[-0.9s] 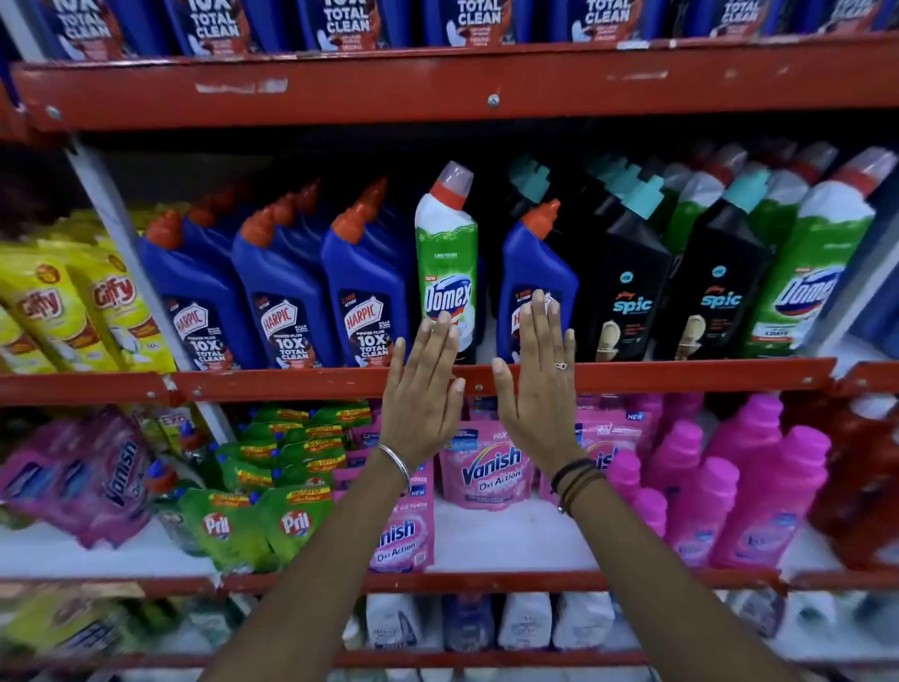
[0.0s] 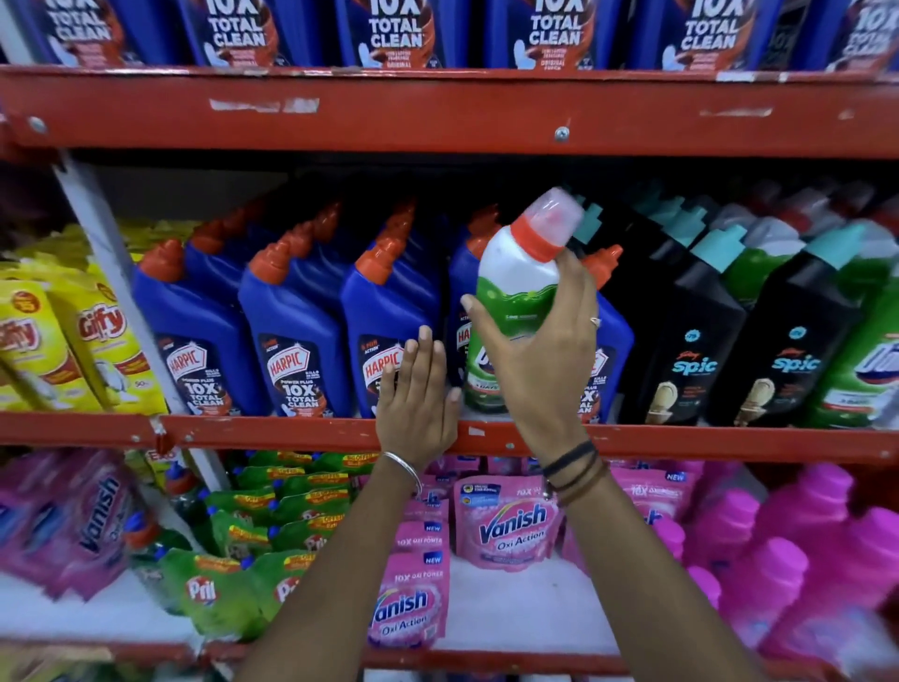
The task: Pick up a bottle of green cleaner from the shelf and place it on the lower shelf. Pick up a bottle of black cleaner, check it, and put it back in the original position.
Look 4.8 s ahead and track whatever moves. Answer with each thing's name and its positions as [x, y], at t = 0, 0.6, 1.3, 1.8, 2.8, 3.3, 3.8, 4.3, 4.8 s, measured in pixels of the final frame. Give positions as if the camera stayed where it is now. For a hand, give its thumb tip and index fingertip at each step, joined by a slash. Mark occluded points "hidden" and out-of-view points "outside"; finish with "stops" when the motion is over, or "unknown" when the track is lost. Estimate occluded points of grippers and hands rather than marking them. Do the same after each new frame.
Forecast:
green and white Domex bottle: [513, 302] [563, 537] [530, 566] stops
blue Harpic bottle with orange cap: [601, 340] [601, 340] [601, 340] [601, 340] [553, 340] [476, 340] [490, 342] stops
black Spic bottle with teal cap: [787, 335] [787, 335] [787, 335] [787, 335] [787, 335] [787, 335] [784, 333] [801, 341] [736, 316]
right hand: [470, 291]/[554, 252] [525, 527]/[584, 487] [496, 566]/[555, 527] [762, 339]/[819, 336] [525, 298]/[573, 286] [443, 298]/[496, 284] [809, 245]/[845, 254] [794, 279]/[845, 305] [755, 212]/[787, 210]

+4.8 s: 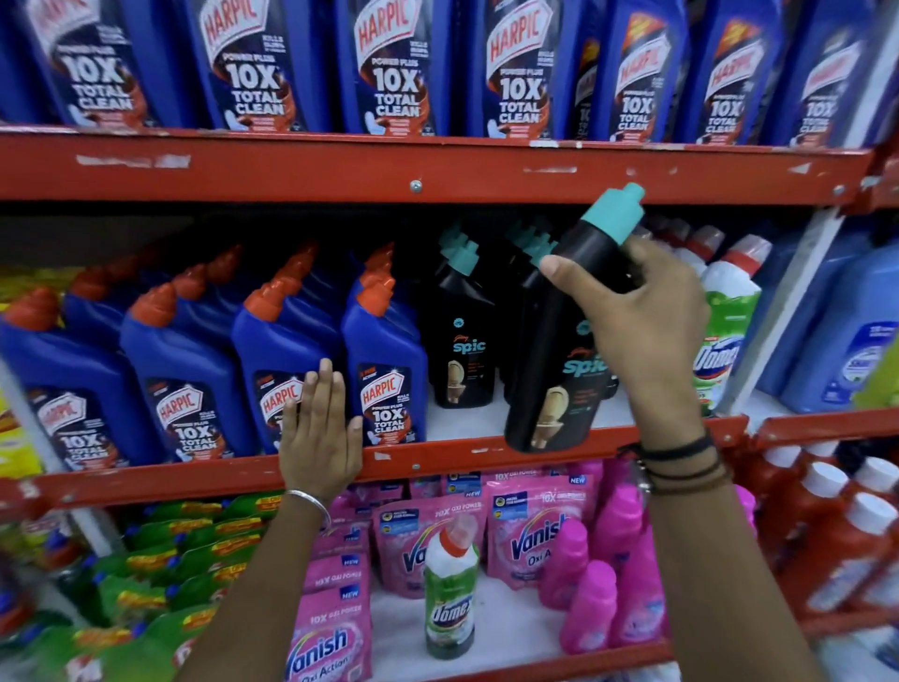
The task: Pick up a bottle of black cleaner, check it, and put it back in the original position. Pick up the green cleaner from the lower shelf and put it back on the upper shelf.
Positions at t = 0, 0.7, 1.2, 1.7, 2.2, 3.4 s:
green and white Domex bottle: [451, 588] [451, 588] [451, 588] [452, 576] [542, 489] [638, 334]
black Spic bottle with teal cap: [573, 330] [467, 356] stops
right hand: [551, 248]/[586, 245] [426, 307]/[476, 297] [445, 498]/[497, 456] [420, 601]/[466, 573] [501, 510]/[560, 478] [605, 342]/[667, 333]

